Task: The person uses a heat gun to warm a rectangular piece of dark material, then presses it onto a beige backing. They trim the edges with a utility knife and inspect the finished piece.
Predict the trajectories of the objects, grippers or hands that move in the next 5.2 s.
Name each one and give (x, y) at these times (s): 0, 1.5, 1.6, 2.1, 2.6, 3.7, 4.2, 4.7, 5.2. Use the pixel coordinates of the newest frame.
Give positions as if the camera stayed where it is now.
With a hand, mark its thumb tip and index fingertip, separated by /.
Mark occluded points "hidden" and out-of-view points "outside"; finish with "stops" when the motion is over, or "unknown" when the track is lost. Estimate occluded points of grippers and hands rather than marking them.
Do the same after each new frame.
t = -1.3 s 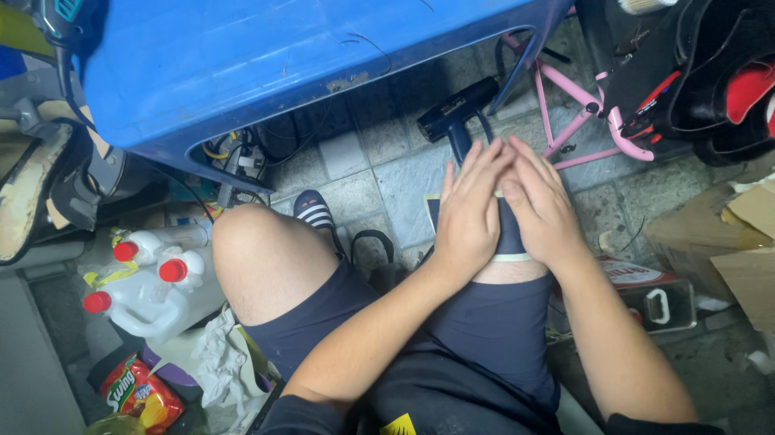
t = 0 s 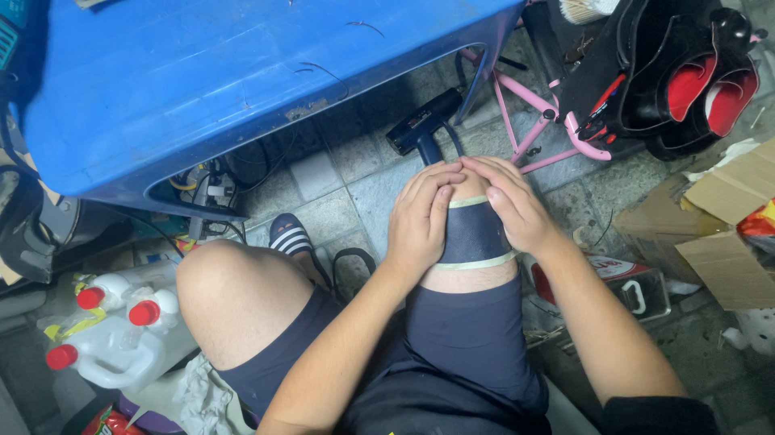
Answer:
dark leather piece with beige border: (472, 232) (481, 236) (484, 235) (469, 235) (465, 244) (479, 276) (468, 193) (421, 205) (198, 35)
left hand: (444, 193)/(457, 179) (480, 217)/(470, 206) (483, 218)/(473, 208) (468, 208)/(464, 189) (467, 218)/(470, 188) (489, 289)/(494, 262) (437, 210)/(422, 210) (398, 197)/(381, 226) (192, 18)/(153, 13)
right hand: (487, 192)/(468, 159) (559, 168)/(556, 203) (595, 178)/(576, 214) (490, 175)/(476, 156) (475, 218)/(470, 162) (499, 212)/(509, 227) (501, 185)/(495, 146) (461, 161)/(441, 144) (444, 180)/(450, 162)

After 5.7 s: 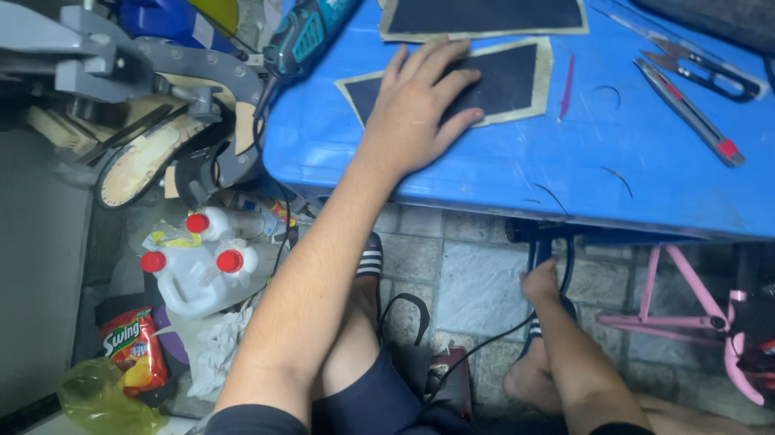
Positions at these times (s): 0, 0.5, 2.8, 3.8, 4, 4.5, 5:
dark blue heat gun: (540, 236) (508, 245) (223, 325) stops
blue plastic table: (533, 97) (533, 97) (533, 97) (536, 69) (534, 67) (535, 79) (540, 92)
left hand: (477, 116)/(474, 73) (472, 244)/(449, 230) (226, 259)/(209, 248) (307, 139)/(303, 122) (307, 141)/(298, 117) (309, 154)/(296, 132) (315, 158)/(295, 135)
right hand: (519, 267)/(558, 250) (492, 232)/(507, 250) unknown

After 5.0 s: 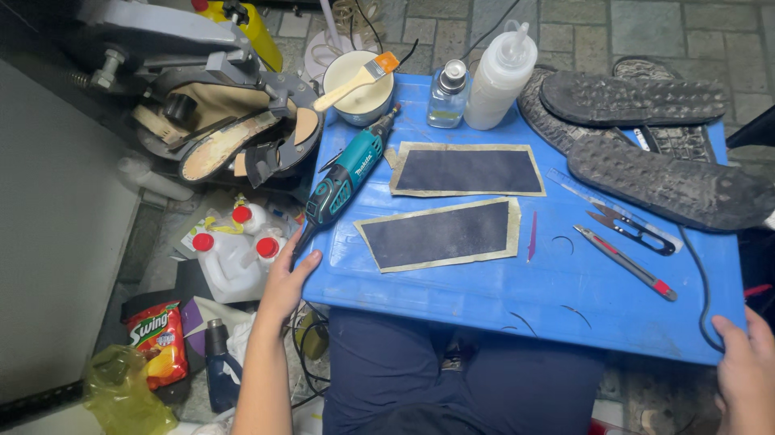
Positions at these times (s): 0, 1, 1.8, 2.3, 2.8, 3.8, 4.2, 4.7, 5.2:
dark leather piece with beige border: (440, 234) (451, 270) (448, 269) (431, 299) (457, 297) (446, 224) (427, 209) stops
blue plastic table: (518, 217) (502, 211) stops
black thread snips: (633, 230) (633, 230) (633, 230) (633, 230) (633, 230) (619, 236) (526, 306) (502, 318) (500, 321)
left hand: (319, 254)/(302, 224) (448, 252)/(418, 252) (456, 275)/(401, 230) (417, 228)/(416, 258) (427, 244)/(435, 250) (467, 288)/(454, 250) (464, 277)/(446, 245) (461, 278)/(447, 244) (465, 282)/(453, 244)
right hand: (721, 320)/(735, 308) (462, 255)/(481, 248) (467, 272)/(472, 245) (462, 330)/(460, 298) (474, 301)/(469, 279) (624, 242)/(629, 226) (531, 310)/(538, 303) (511, 312)/(483, 308) (501, 310)/(477, 289)

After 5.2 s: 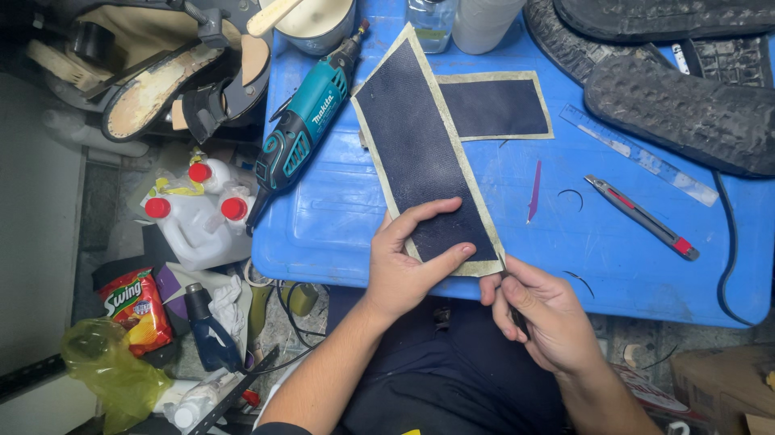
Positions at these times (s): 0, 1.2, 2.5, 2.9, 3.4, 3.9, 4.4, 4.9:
dark leather piece with beige border: (419, 157) (436, 163) (434, 160) (432, 155) (434, 155) (441, 160) (437, 158) (434, 152)
left hand: (471, 251)/(456, 206) (475, 261)/(467, 213) (472, 255)/(451, 208) (472, 257)/(450, 208) (473, 257)/(452, 207) (473, 259)/(461, 225) stops
right hand: (511, 278)/(483, 251) (511, 282)/(481, 266) (517, 281)/(487, 265) (517, 282)/(490, 268) stops

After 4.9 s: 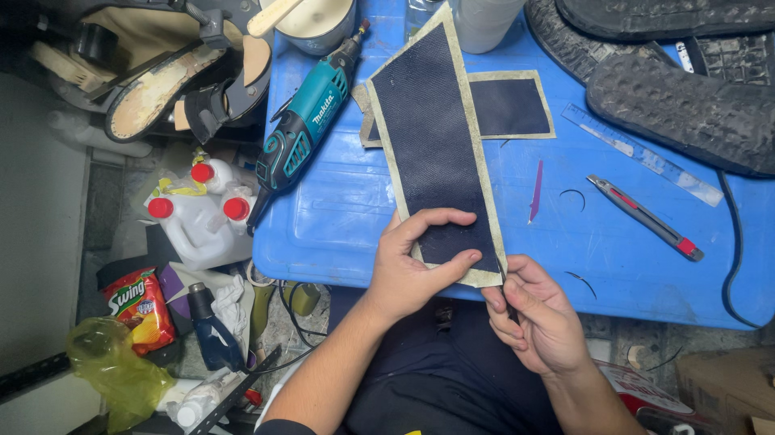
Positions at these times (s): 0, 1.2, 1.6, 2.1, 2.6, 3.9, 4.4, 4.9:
dark leather piece with beige border: (435, 151) (444, 163) (445, 163) (454, 169) (453, 168) (459, 180) (455, 185) (448, 169)
left hand: (476, 258)/(466, 220) (480, 263)/(469, 224) (480, 265)/(469, 225) (485, 269)/(479, 231) (485, 270)/(477, 232) (487, 269)/(478, 239) (482, 263)/(475, 231) (481, 259)/(472, 223)
right hand: (515, 283)/(495, 267) (516, 280)/(497, 268) (514, 283)/(498, 269) (518, 278)/(501, 266) (519, 280)/(507, 268) (519, 276)/(495, 256) (517, 272)/(493, 257) (512, 266)/(490, 251)

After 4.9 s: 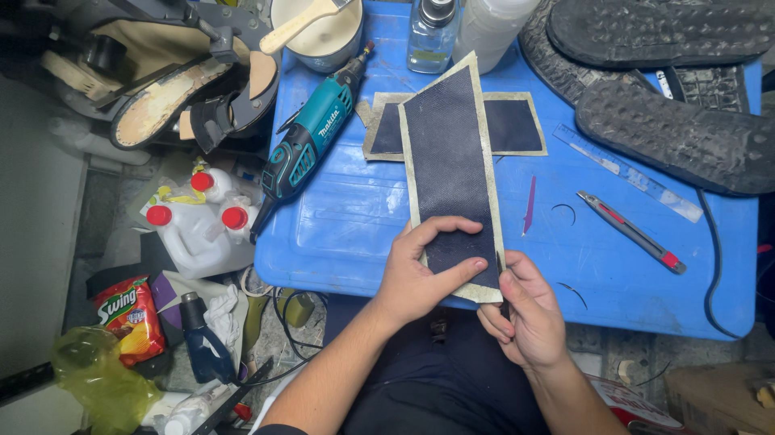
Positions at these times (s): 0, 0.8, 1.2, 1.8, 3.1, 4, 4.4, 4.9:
dark leather piece with beige border: (451, 179) (454, 198) (454, 202) (459, 207) (464, 210) (468, 227) (455, 217) (451, 211)
left hand: (482, 266)/(474, 230) (478, 285)/(473, 247) (479, 287)/(473, 249) (484, 293)/(480, 254) (489, 296)/(486, 257) (469, 279)/(471, 230) (474, 268)/(467, 237) (482, 272)/(468, 250)
right hand: (511, 273)/(489, 259) (507, 283)/(490, 268) (509, 283)/(492, 269) (511, 279)/(495, 263) (515, 279)/(500, 264) (514, 303)/(495, 260) (510, 289)/(489, 254) (510, 280)/(487, 252)

